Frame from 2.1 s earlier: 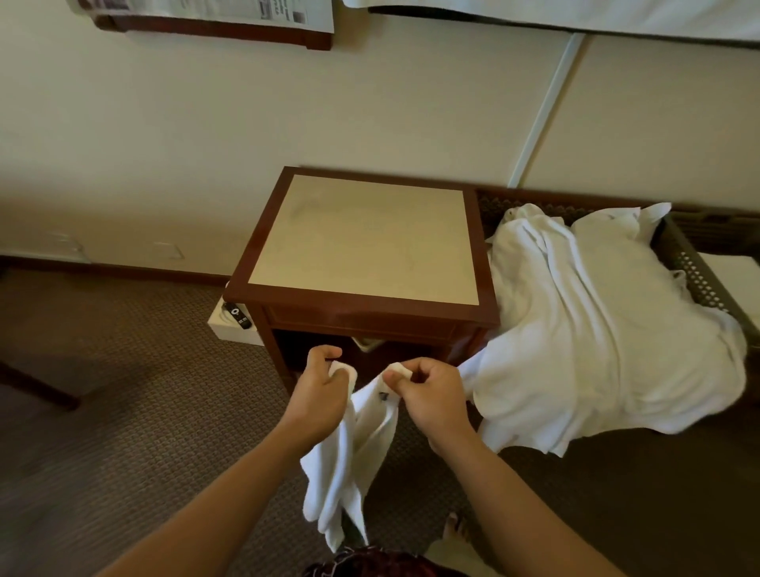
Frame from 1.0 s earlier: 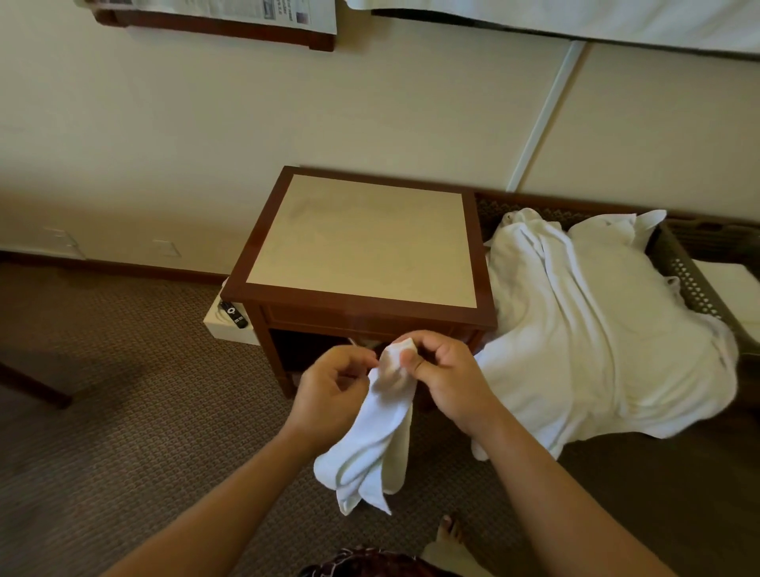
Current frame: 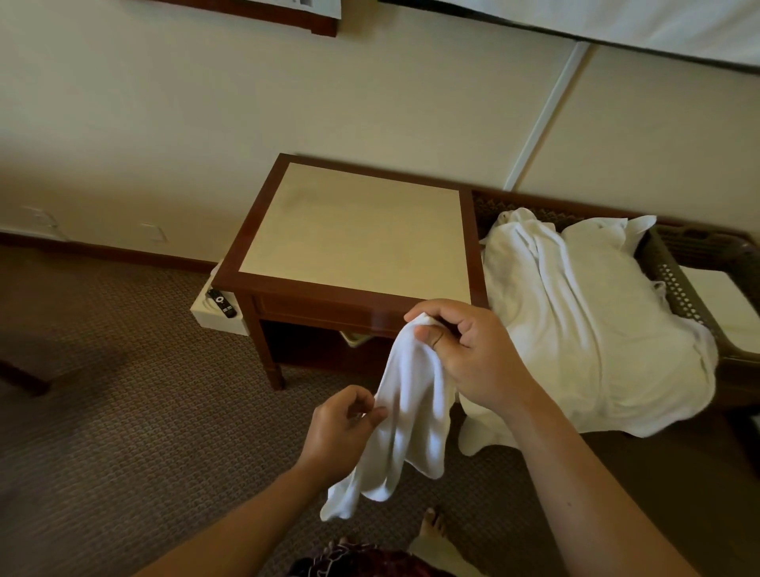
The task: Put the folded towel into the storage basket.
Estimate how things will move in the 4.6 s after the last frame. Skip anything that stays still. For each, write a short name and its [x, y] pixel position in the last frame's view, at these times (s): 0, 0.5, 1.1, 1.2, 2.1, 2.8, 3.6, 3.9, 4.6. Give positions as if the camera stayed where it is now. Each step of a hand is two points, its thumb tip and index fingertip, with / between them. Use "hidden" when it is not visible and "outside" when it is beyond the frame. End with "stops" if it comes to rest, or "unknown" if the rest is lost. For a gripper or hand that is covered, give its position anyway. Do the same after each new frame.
white towel: [404, 410] [381, 401] [373, 374] [369, 373] [364, 383] [391, 344] [408, 237] [409, 232] [409, 212]
left hand: [382, 410]/[377, 413] [346, 402]/[348, 420] [260, 342]/[269, 336] [253, 319]/[256, 307] [244, 290]/[260, 290] [310, 260]/[311, 264] [375, 161]/[376, 163] [387, 162]/[385, 165] [350, 198]/[342, 189]
right hand: [422, 324]/[407, 317] [408, 314]/[395, 305] [477, 283]/[466, 273] [497, 283]/[489, 272] [493, 323]/[488, 314] [521, 295]/[514, 289] [493, 184]/[490, 188] [490, 183]/[487, 187] [370, 188]/[369, 176]

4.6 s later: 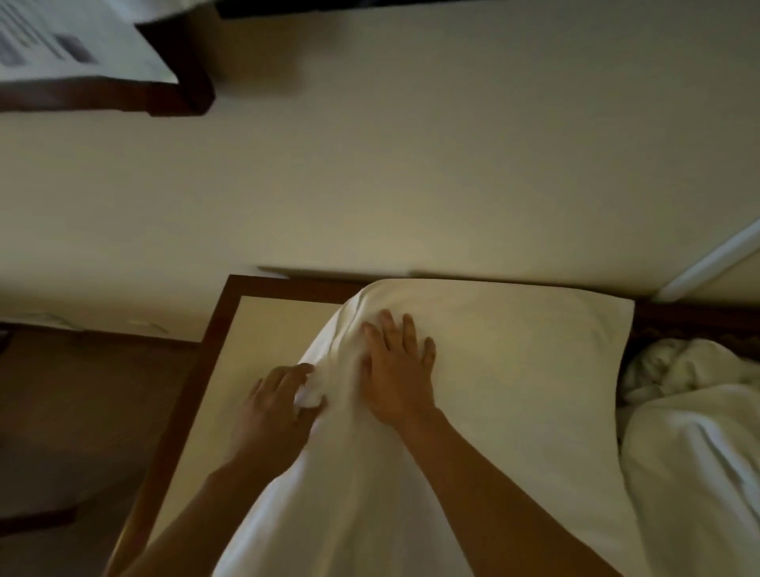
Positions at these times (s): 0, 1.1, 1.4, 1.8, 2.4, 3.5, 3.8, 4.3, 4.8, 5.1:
white towel: [445, 428] [418, 474] [417, 464] [410, 476] [405, 479] [387, 453] stops
left hand: [325, 403]/[312, 374] [196, 408]/[189, 397] [156, 530]/[182, 520] [125, 534]/[184, 544] outside outside/[160, 544] outside outside/[198, 538] outside/[151, 520] [291, 530]/[299, 465]
right hand: [368, 356]/[369, 320] [372, 373]/[385, 338] outside/[365, 544] outside/[368, 556] outside/[363, 559] outside outside outside outside [317, 536]/[342, 476]

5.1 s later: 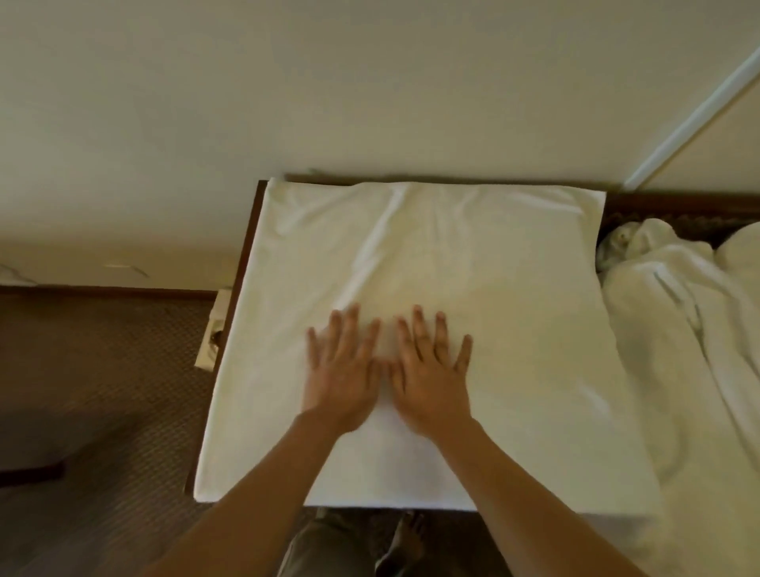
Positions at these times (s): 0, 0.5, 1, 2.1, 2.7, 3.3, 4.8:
white towel: [427, 339] [427, 339] [427, 339] [423, 286] [439, 301] [419, 319] [303, 335]
left hand: [375, 355]/[368, 315] [360, 252]/[356, 224] [324, 195]/[306, 168] [479, 205]/[465, 181] [363, 207]/[345, 184] [286, 202]/[267, 184] [232, 150]/[226, 147]
right hand: [394, 360]/[404, 322] [395, 245]/[407, 218] [399, 224]/[414, 198] [599, 187]/[606, 193] [508, 210]/[522, 190] [356, 265]/[368, 247] [221, 242]/[217, 279]

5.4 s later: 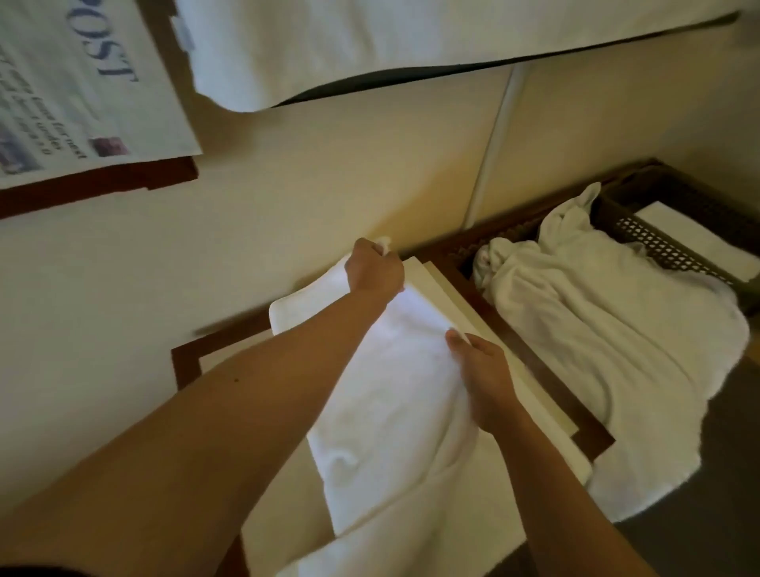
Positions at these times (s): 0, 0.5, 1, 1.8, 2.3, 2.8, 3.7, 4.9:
white towel: [398, 416] [416, 366] [409, 348] [419, 370] [419, 370] [430, 412] [443, 430] [502, 470]
left hand: [384, 257]/[381, 252] [358, 292]/[349, 280] [306, 297]/[297, 298] [348, 323]/[325, 303] [385, 364]/[364, 341] [355, 450]/[340, 453] [352, 468]/[349, 469] [449, 573]/[422, 552]
right hand: [453, 329]/[443, 345] [450, 287]/[463, 300] [416, 251]/[422, 263] [397, 290]/[393, 268] [417, 326]/[411, 299] [469, 360]/[489, 355] [501, 361]/[504, 360] [529, 511]/[533, 509]

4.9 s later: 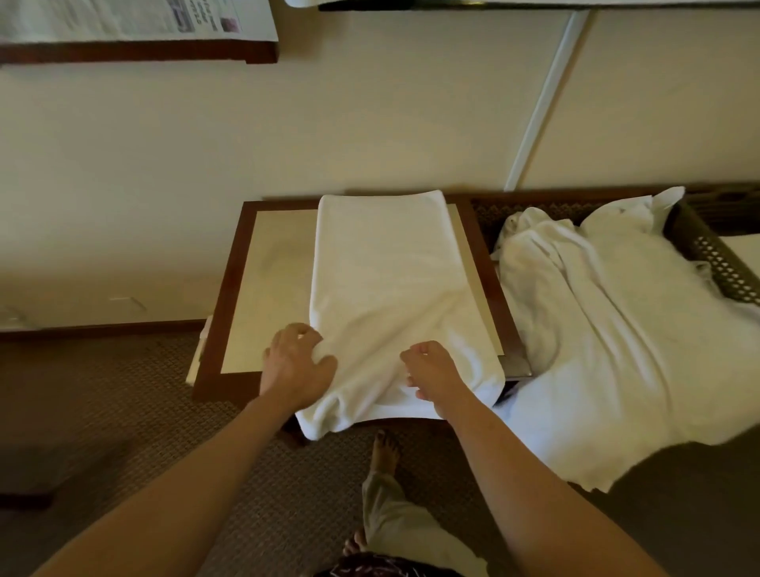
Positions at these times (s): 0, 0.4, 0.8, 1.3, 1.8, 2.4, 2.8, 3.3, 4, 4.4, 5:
white towel: [392, 312] [391, 328] [396, 319] [397, 318] [399, 305] [398, 305] [400, 311] [397, 313] [400, 310] [401, 306] [401, 302]
left hand: [328, 357]/[321, 345] [439, 460]/[435, 464] [320, 414]/[324, 407] [317, 388]/[334, 394] [315, 390]/[324, 396] [324, 387]/[326, 395] [326, 394]/[320, 400] [320, 397]/[317, 405] [323, 391]/[314, 393] [326, 356]/[323, 369] [324, 346]/[306, 340]
right hand: [404, 354]/[410, 358] [458, 391]/[454, 390] [472, 388]/[479, 408] [487, 369]/[489, 392] [494, 378]/[494, 384] [495, 385]/[503, 399] [492, 392]/[486, 392] [492, 393]/[491, 403] [503, 379]/[504, 381] [493, 351]/[496, 362] [488, 337]/[494, 327]

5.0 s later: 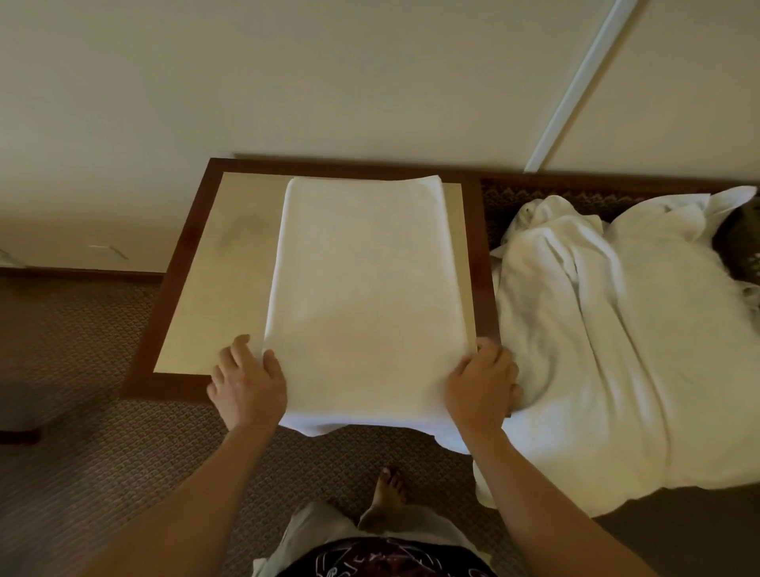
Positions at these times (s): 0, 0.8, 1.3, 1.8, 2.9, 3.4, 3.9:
white towel: [368, 309] [368, 304] [365, 263] [362, 249] [356, 293] [357, 298] [358, 304]
left hand: [270, 355]/[251, 344] [332, 298]/[307, 274] [327, 195]/[310, 174] [331, 155]/[317, 170] [233, 419]/[233, 408] [231, 407]/[248, 409] [242, 408]/[245, 406]
right hand: [466, 363]/[476, 351] [412, 303]/[432, 273] [414, 194]/[434, 174] [415, 159]/[428, 171] [466, 405]/[470, 399] [435, 421]/[440, 423] [452, 419]/[454, 424]

